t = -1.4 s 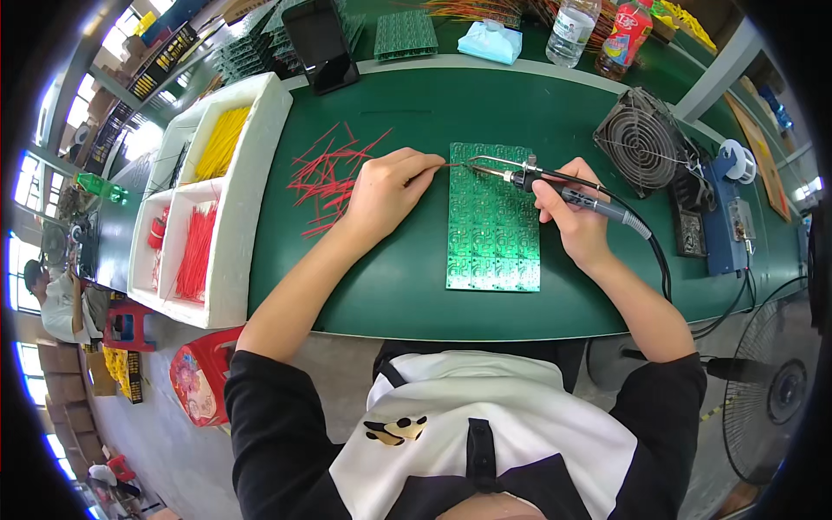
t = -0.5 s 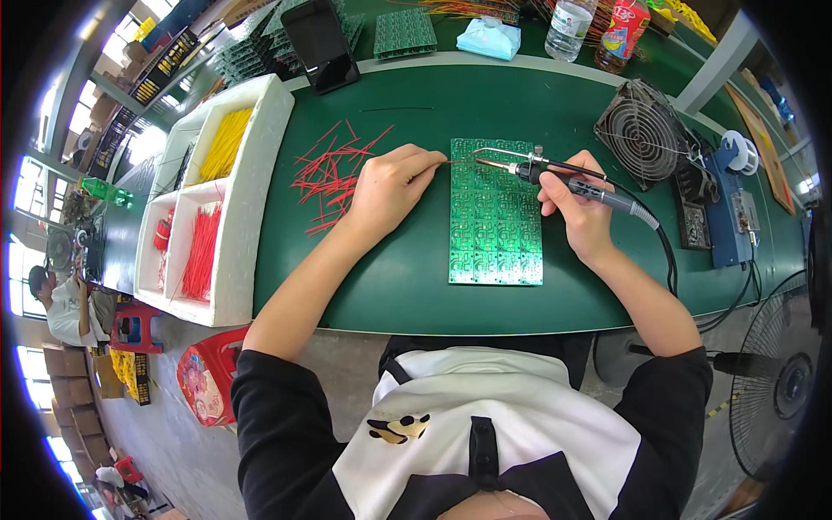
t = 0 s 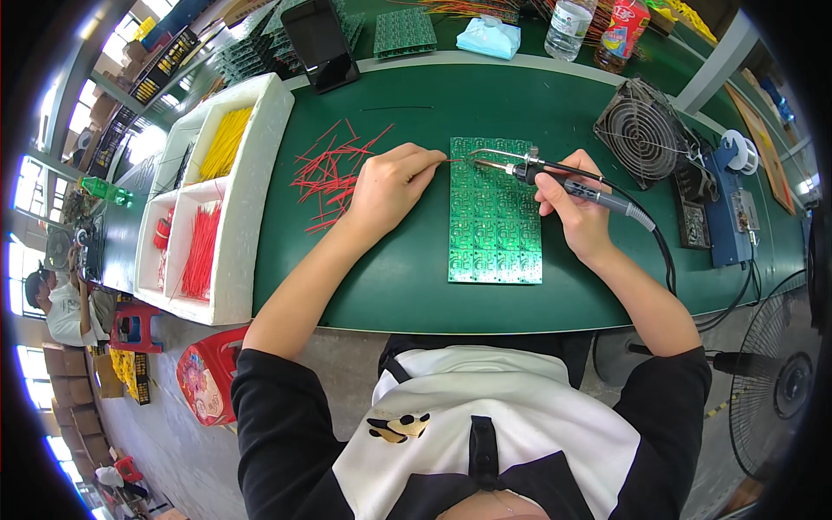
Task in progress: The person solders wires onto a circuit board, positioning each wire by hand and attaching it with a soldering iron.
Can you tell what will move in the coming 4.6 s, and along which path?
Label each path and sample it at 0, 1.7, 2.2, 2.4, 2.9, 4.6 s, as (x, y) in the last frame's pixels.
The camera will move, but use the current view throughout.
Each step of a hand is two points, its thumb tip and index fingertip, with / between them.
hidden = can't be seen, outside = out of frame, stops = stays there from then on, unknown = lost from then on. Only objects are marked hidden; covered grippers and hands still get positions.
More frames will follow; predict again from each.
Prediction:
soldering iron: (563, 185) (562, 180) (580, 180) (585, 179) (579, 193) hidden
short red wire: hidden hidden hidden hidden (425, 176) (450, 184)
left hand: (430, 165)/(440, 156) (430, 161)/(437, 148) (372, 144)/(366, 139) (365, 131)/(362, 130) (412, 176)/(422, 164) (435, 187)/(440, 181)
right hand: (537, 179)/(551, 182) (542, 175)/(553, 174) (560, 173)/(570, 173) (568, 171)/(575, 170) (557, 185)/(568, 186) unknown

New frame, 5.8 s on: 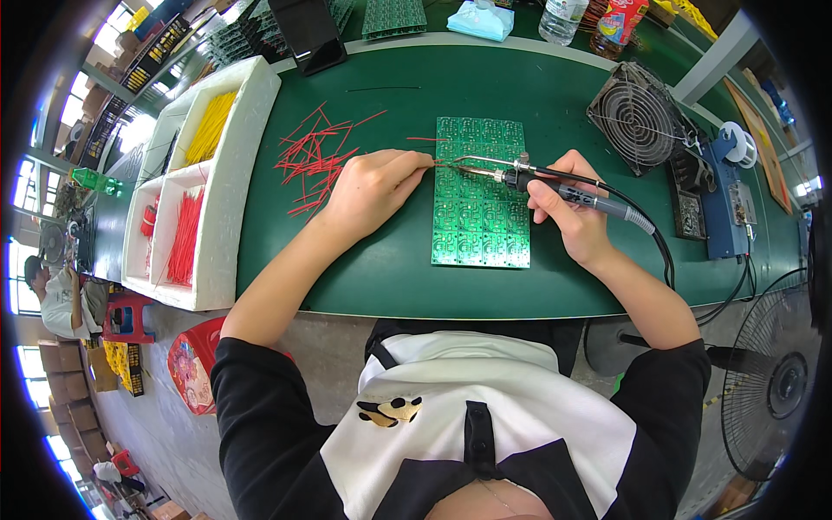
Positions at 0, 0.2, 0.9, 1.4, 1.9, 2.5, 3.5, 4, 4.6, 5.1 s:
soldering iron: hidden hidden (555, 190) (559, 184) (581, 179) (556, 239) (549, 249) (548, 249) (548, 248) (552, 243)
short red wire: hidden hidden hidden hidden (405, 150) (435, 186) (436, 196) stops
left hand: (419, 170)/(427, 163) (420, 171)/(428, 163) (420, 171)/(429, 162) (422, 172)/(429, 163) (393, 159)/(400, 151) (422, 191)/(428, 185) (417, 201)/(426, 196) stops

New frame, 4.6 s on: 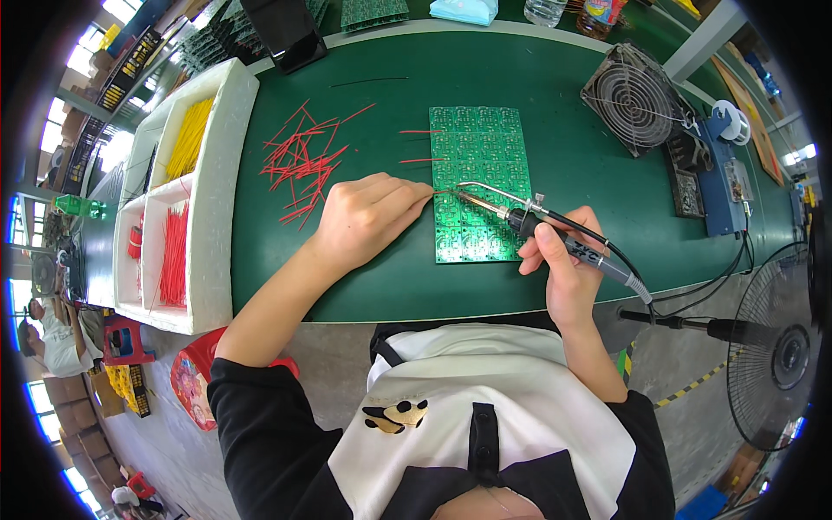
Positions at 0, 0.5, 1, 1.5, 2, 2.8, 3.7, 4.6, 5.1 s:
soldering iron: (555, 238) (558, 233) (567, 233) (571, 250) (558, 269) (556, 270) stops
short red wire: hidden hidden (320, 168) (394, 216) (431, 228) stops
left hand: (414, 198)/(424, 193) (418, 196)/(420, 188) (317, 176)/(306, 175) (382, 218)/(379, 213) (417, 235)/(422, 228) stops
right hand: (541, 226)/(550, 230) (548, 222)/(555, 227) (559, 224)/(565, 226) (562, 240)/(569, 241) (541, 262)/(555, 260) (539, 265)/(554, 262) stops

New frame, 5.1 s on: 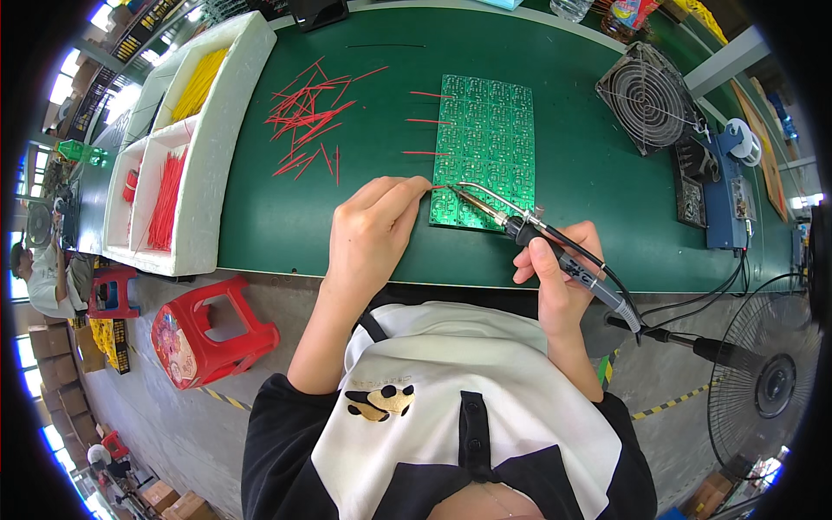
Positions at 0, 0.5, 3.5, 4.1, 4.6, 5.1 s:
soldering iron: (546, 248) (545, 252) (544, 292) (598, 234) (590, 223) (618, 202)
right hand: (533, 241)/(547, 243) (532, 243)/(545, 250) (528, 286)/(543, 286) (589, 233)/(599, 232) (573, 213)/(583, 214) (608, 191)/(610, 193)

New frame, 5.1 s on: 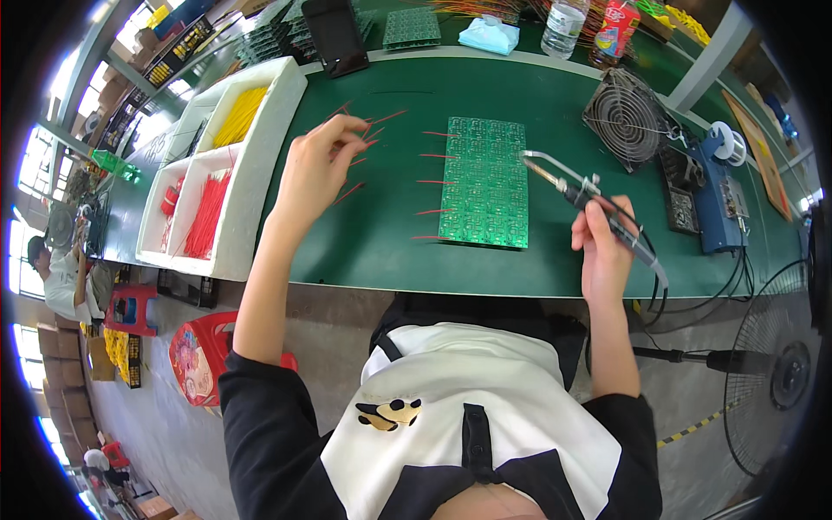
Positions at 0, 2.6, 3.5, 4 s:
soldering iron: (601, 213) (564, 172) (579, 171) (587, 171)
short red wire: (365, 122) (465, 137) stops
left hand: (358, 143)/(360, 135) (451, 140)/(453, 133) (384, 112)/(381, 101) (349, 149)/(343, 148)
right hand: (590, 203)/(594, 206) (548, 157)/(556, 168) unknown

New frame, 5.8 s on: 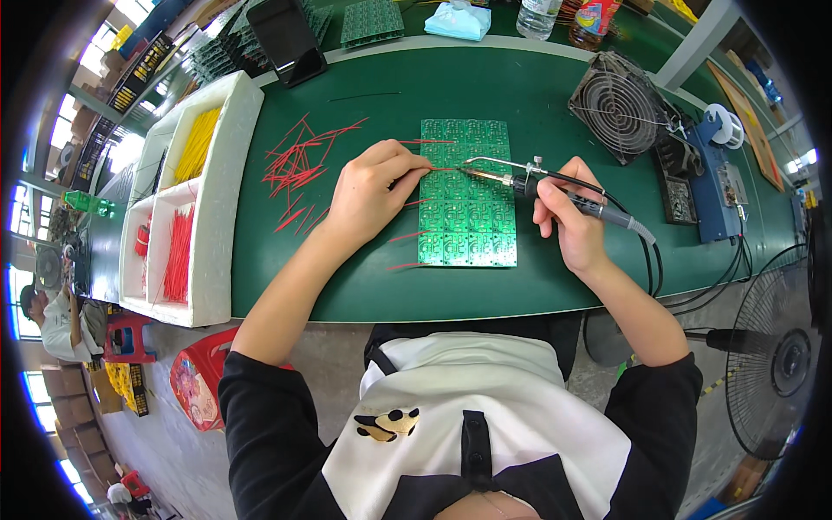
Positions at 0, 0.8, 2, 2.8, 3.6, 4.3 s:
soldering iron: (556, 195) (560, 198) hidden (583, 208) (554, 258) (548, 262)
left hand: (423, 172)/(426, 166) (422, 173)/(427, 165) (423, 172)/(427, 166) (422, 173)/(428, 165) (429, 200)/(431, 196) (432, 202)/(439, 196)

